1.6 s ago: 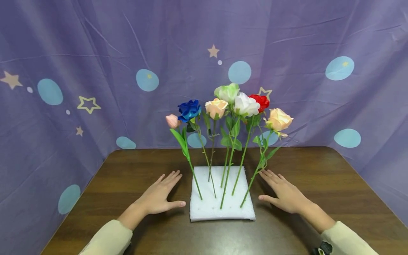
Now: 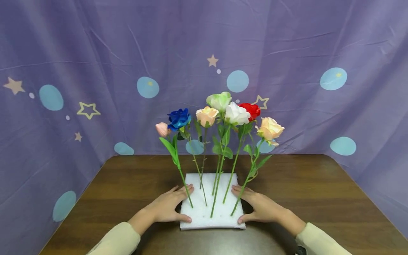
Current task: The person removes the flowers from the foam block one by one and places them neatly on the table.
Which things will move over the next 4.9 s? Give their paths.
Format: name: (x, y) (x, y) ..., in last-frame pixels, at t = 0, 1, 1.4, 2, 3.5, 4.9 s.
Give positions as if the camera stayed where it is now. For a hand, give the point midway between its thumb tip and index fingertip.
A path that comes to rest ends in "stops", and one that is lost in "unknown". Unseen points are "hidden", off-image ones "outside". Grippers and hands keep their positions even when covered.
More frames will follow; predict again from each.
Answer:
right hand: (230, 205) (230, 204) (231, 205) (231, 204) (230, 204) (238, 201)

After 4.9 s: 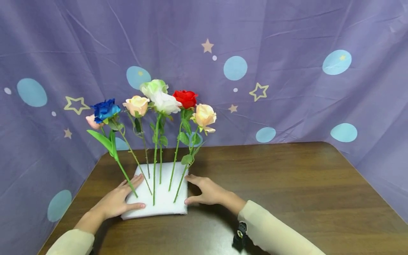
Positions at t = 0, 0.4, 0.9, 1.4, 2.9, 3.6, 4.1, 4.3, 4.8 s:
large peach rose: (193, 146) (193, 146) (193, 146) (193, 146) (191, 149) (199, 144) (218, 147) (225, 152) (243, 162)
right hand: (180, 189) (181, 188) (181, 180) (180, 177) (176, 176) (184, 170) (205, 172) (214, 175) (234, 180)

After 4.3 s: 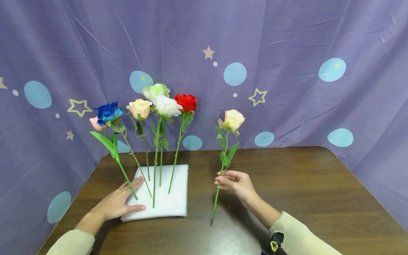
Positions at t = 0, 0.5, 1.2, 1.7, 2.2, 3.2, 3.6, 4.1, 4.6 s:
large peach rose: (225, 154) (242, 164) (266, 169) (286, 165) (295, 169) (298, 175) stops
right hand: (213, 178) (233, 182) (262, 185) (281, 182) (292, 185) unknown

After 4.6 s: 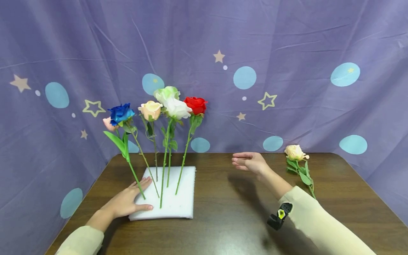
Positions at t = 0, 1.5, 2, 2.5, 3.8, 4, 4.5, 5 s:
red rose: (189, 137) (189, 137) (190, 137) (192, 135) (217, 152) (223, 156) (242, 168) (262, 176)
right hand: (230, 158) (180, 165) (178, 168) (180, 161) (211, 173) (218, 176) (239, 185) (258, 191)

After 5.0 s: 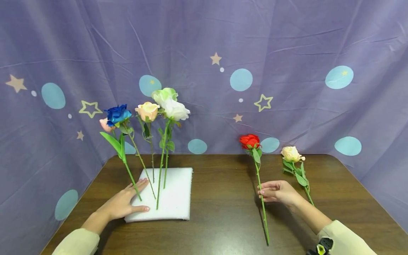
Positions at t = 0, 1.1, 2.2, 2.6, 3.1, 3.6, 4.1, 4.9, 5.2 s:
red rose: (258, 176) (286, 184) stops
right hand: (255, 191) (285, 194) (229, 175) (199, 171) (169, 167) (154, 175) (152, 181) (151, 180) (152, 175)

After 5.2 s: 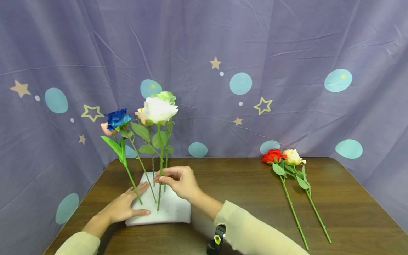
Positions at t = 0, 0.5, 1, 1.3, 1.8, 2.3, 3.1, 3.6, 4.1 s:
white rose: (161, 145) (184, 140) (212, 146) (223, 151) (241, 162) (255, 175) (261, 184) (261, 190) (261, 190)
right hand: (153, 177) (175, 171) (203, 172) (216, 174) (235, 180) (250, 189) (258, 196) (260, 194) (250, 181)

